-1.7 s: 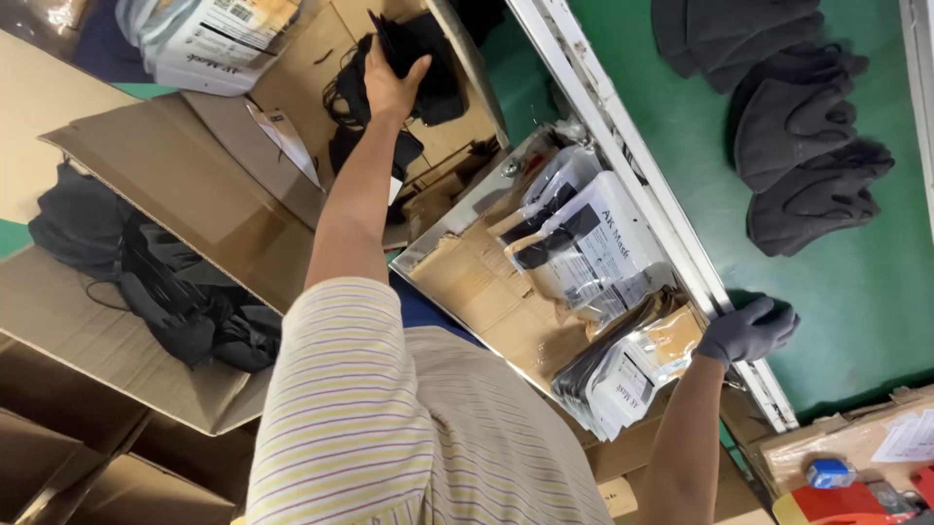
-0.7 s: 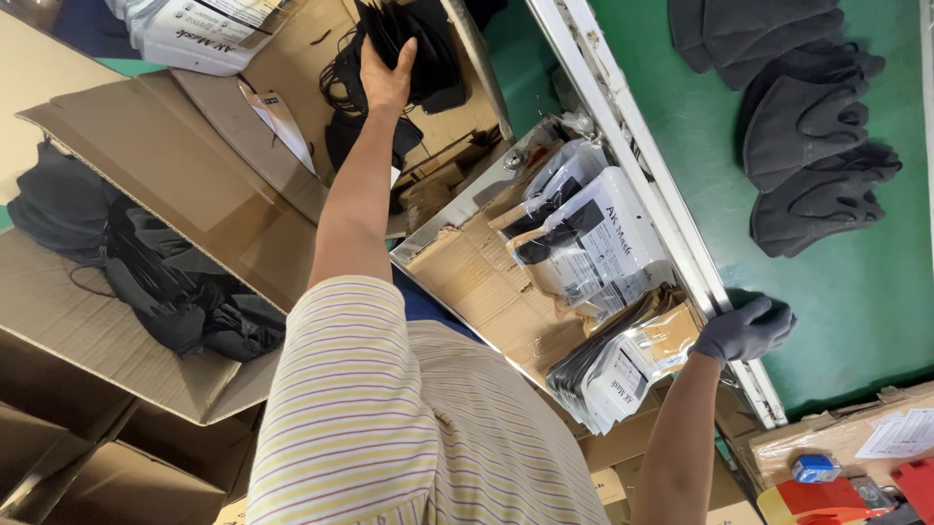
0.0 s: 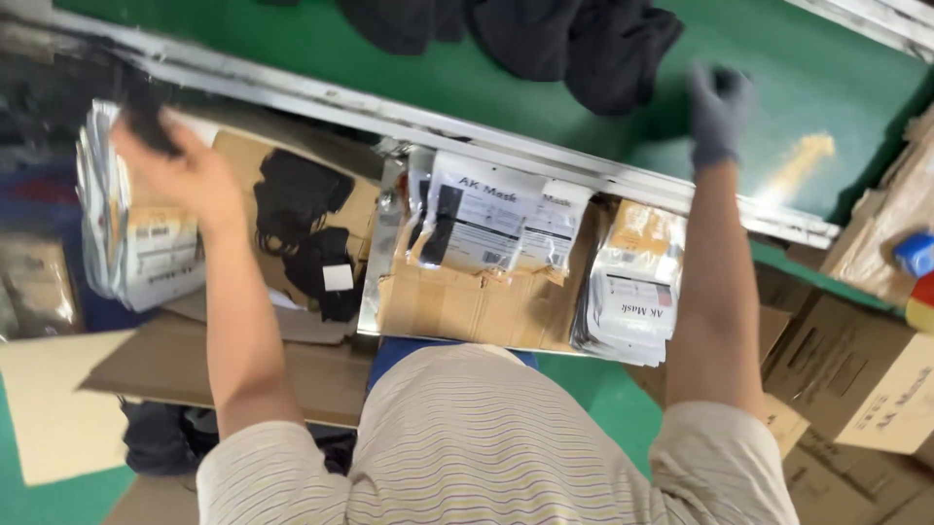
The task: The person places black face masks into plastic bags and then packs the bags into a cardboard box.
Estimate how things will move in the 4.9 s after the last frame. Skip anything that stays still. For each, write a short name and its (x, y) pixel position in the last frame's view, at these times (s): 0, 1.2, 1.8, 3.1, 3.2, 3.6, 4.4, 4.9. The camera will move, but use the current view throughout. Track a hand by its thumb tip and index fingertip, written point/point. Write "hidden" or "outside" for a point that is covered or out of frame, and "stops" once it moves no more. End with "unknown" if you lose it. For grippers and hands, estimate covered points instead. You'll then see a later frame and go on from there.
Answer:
stack of black masks: (613, 51) (667, 94) (681, 264) (638, 256) (645, 249) (637, 314) hidden hidden
AK Mask plastic bag: (639, 270) (639, 270) (639, 270) (591, 236) (591, 236) (571, 235) (580, 285) (581, 334)
left hand: (169, 118)/(127, 98) (533, 41)/outside (636, 269)/(673, 196) (582, 293)/(582, 286) (581, 291)/(603, 273) (593, 250)/(594, 253) (659, 331)/(665, 311) (641, 296)/(626, 293)
right hand: (696, 68)/(715, 67) (651, 93)/(688, 80) (641, 274)/(679, 243) (616, 279)/(630, 237) (633, 269)/(634, 227) (635, 307)/(634, 280) (606, 289)/(596, 281) (623, 331)/(617, 313)

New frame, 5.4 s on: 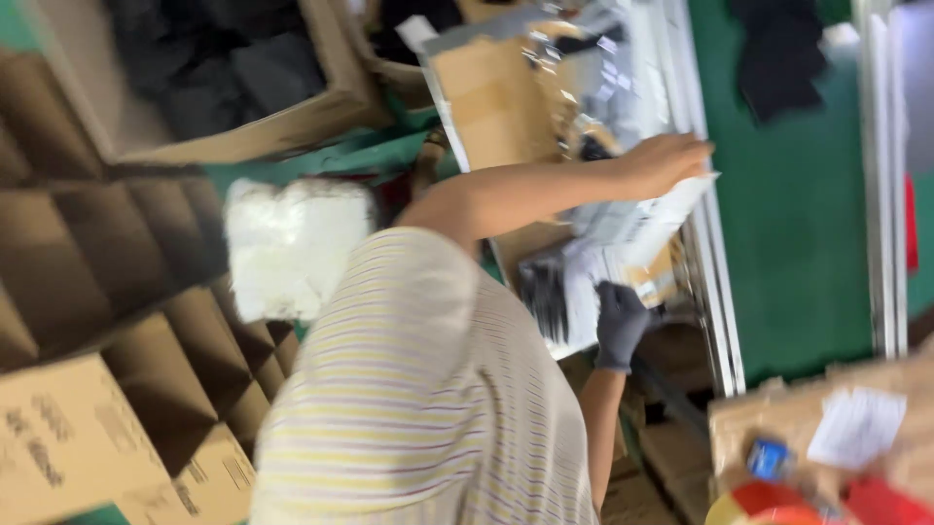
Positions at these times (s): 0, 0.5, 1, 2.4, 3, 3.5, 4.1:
AK Mask plastic bag: (639, 211) (515, 194) stops
large bunch of black masks: hidden hidden hidden outside outside outside (22, 4)
left hand: (704, 178)/(697, 166) (441, 65)/(437, 44) outside outside outside outside outside
right hand: (609, 286)/(609, 286) (640, 283)/(664, 296) (592, 292)/(629, 308) (576, 236)/(616, 245) (580, 228)/(622, 235) (573, 216)/(607, 219) (582, 200)/(626, 201)

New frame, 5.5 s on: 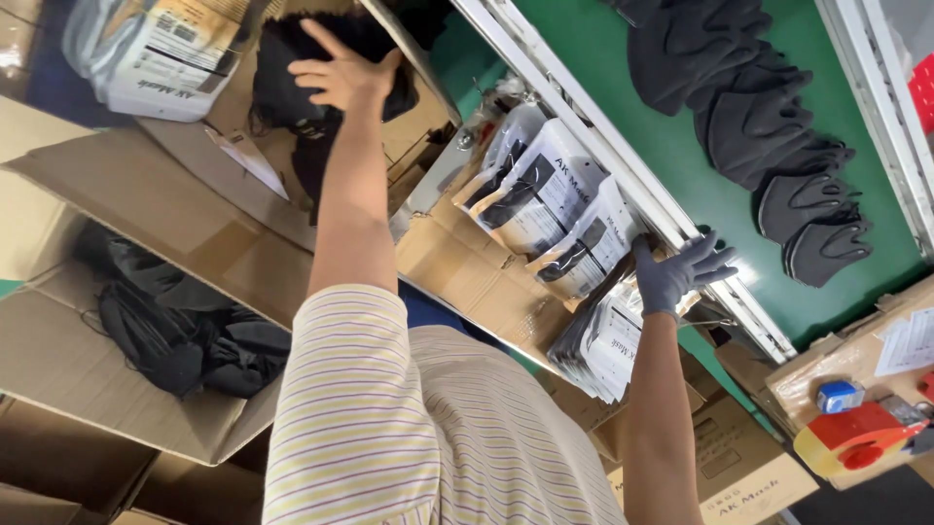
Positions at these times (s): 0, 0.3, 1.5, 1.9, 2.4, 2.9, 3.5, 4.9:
large bunch of black masks: (324, 66) (346, 65) (444, 39) stops
stack of black masks: (810, 226) (810, 226) outside (860, 160) (854, 139) (821, 251) (816, 260) (741, 285)
AK Mask plastic bag: (620, 335) (620, 335) (620, 335) (620, 335) (620, 335) (620, 335) (620, 335) (616, 245)
left hand: (383, 56)/(295, 18) (370, 60)/(282, 43) (473, 49)/(465, 17) (673, 66)/(729, 5) (778, 162)/(834, 118) (781, 123)/(835, 87) (734, 251)/(768, 216) (611, 285)/(627, 267)
right hand: (638, 247)/(725, 235) (641, 256)/(729, 244) (889, 278)/(915, 275) (826, 175)/(889, 175) (813, 180)/(844, 169) (767, 257)/(784, 245) (735, 272)/(782, 254) (665, 281)/(718, 257)

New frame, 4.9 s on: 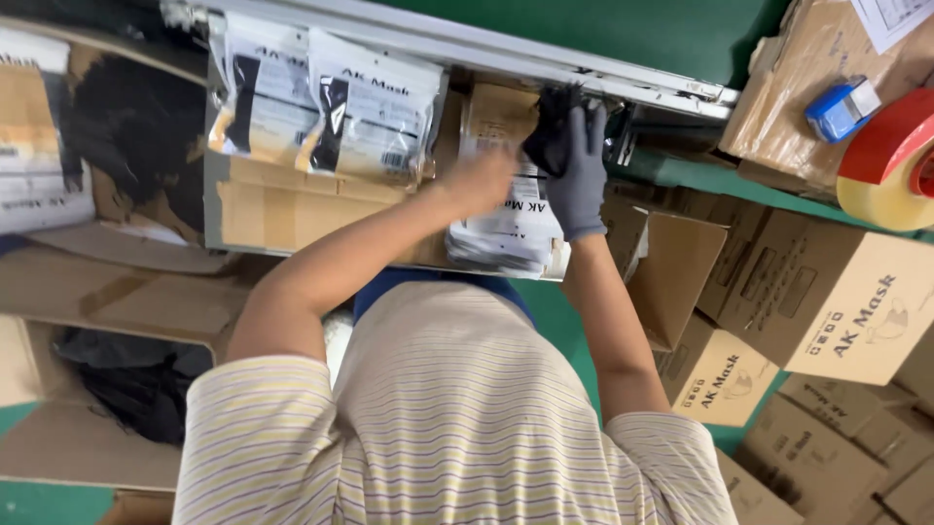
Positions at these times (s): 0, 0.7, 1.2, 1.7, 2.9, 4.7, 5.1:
stack of black masks: (558, 128) (530, 187) (544, 188) hidden hidden hidden hidden
AK Mask plastic bag: (504, 160) (485, 149) (480, 153) (431, 216) (400, 156) (419, 187) (419, 187)
small bunch of black masks: hidden hidden hidden hidden hidden (202, 232) (183, 228)
left hand: (510, 201)/(512, 175) (515, 192)/(516, 180) (529, 182)/(529, 190) (493, 199)/(486, 178) (245, 95)/(242, 90) (186, 217)/(186, 220) (187, 228)/(186, 233)
right hand: (539, 167)/(560, 113) (537, 200)/(535, 169) (529, 185)/(516, 176) (475, 244)/(468, 218) (435, 217)/(439, 154) (588, 120)/(637, 101) (601, 126)/(637, 106)

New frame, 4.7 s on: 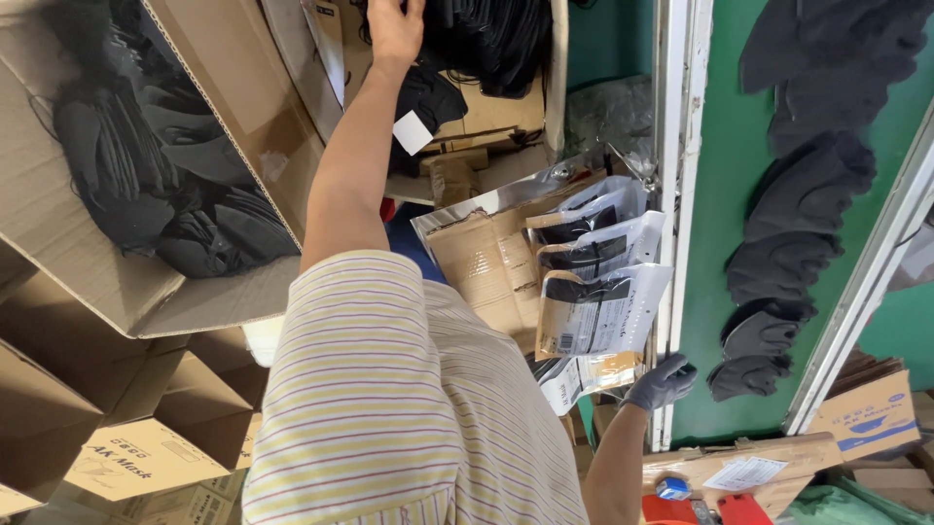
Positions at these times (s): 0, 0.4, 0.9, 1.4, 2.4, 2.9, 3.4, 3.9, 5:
small bunch of black masks: (401, 17) outside outside hidden hidden hidden hidden hidden hidden
stack of black masks: (759, 347) (759, 347) (759, 347) (831, 399) (874, 485) (732, 438) (720, 424) (711, 413) (674, 429)
AK Mask plastic bag: (591, 375) (591, 375) (591, 375) (591, 375) (591, 375) (591, 375) (591, 375) (591, 375) (668, 327)
left hand: outside outside outside (754, 258)/(795, 245) (764, 376)/(811, 361) (622, 353)/(714, 353) (611, 332)/(707, 342) (634, 324)/(696, 334) (630, 341)/(629, 338)
right hand: (683, 355)/(698, 369) (677, 359)/(693, 369) (680, 379)/(717, 398) (757, 346)/(776, 365) (762, 383)/(773, 373) (628, 363)/(704, 386) (631, 360)/(694, 366) (634, 350)/(668, 349) (622, 373)/(627, 357)

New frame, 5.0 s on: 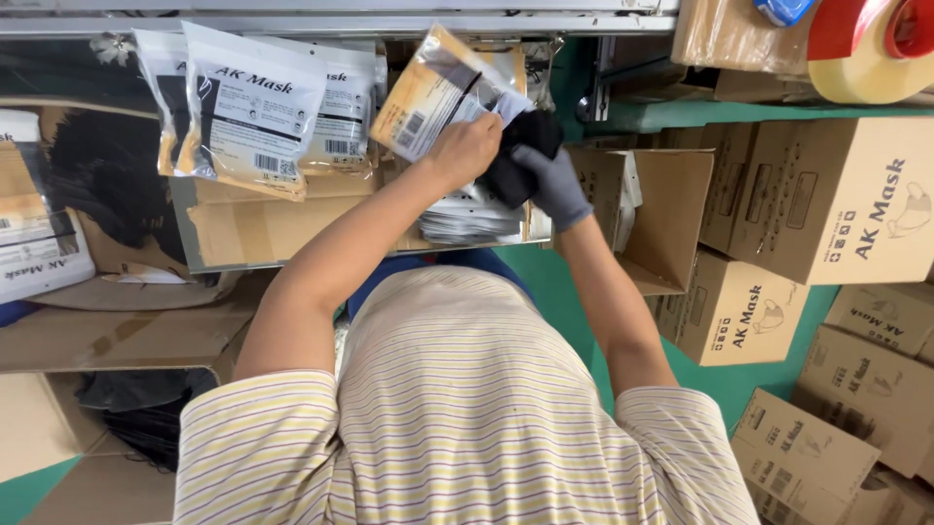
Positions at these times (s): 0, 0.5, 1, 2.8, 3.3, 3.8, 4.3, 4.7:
stack of black masks: (521, 153) (532, 138) hidden hidden hidden hidden hidden hidden
AK Mask plastic bag: (445, 102) (455, 131) (423, 190) (305, 87) stops
stack of black masks: hidden hidden hidden outside outside outside outside (485, 31)
left hand: (492, 135)/(491, 133) (511, 176)/(506, 129) (455, 161)/(447, 161) outside outside outside outside (480, 28)/outside
right hand: (515, 161)/(509, 143) (505, 161)/(490, 150) (467, 185)/(471, 158) (509, 165)/(527, 147) (606, 65)/(614, 55) outside outside (495, 78)/(515, 18)

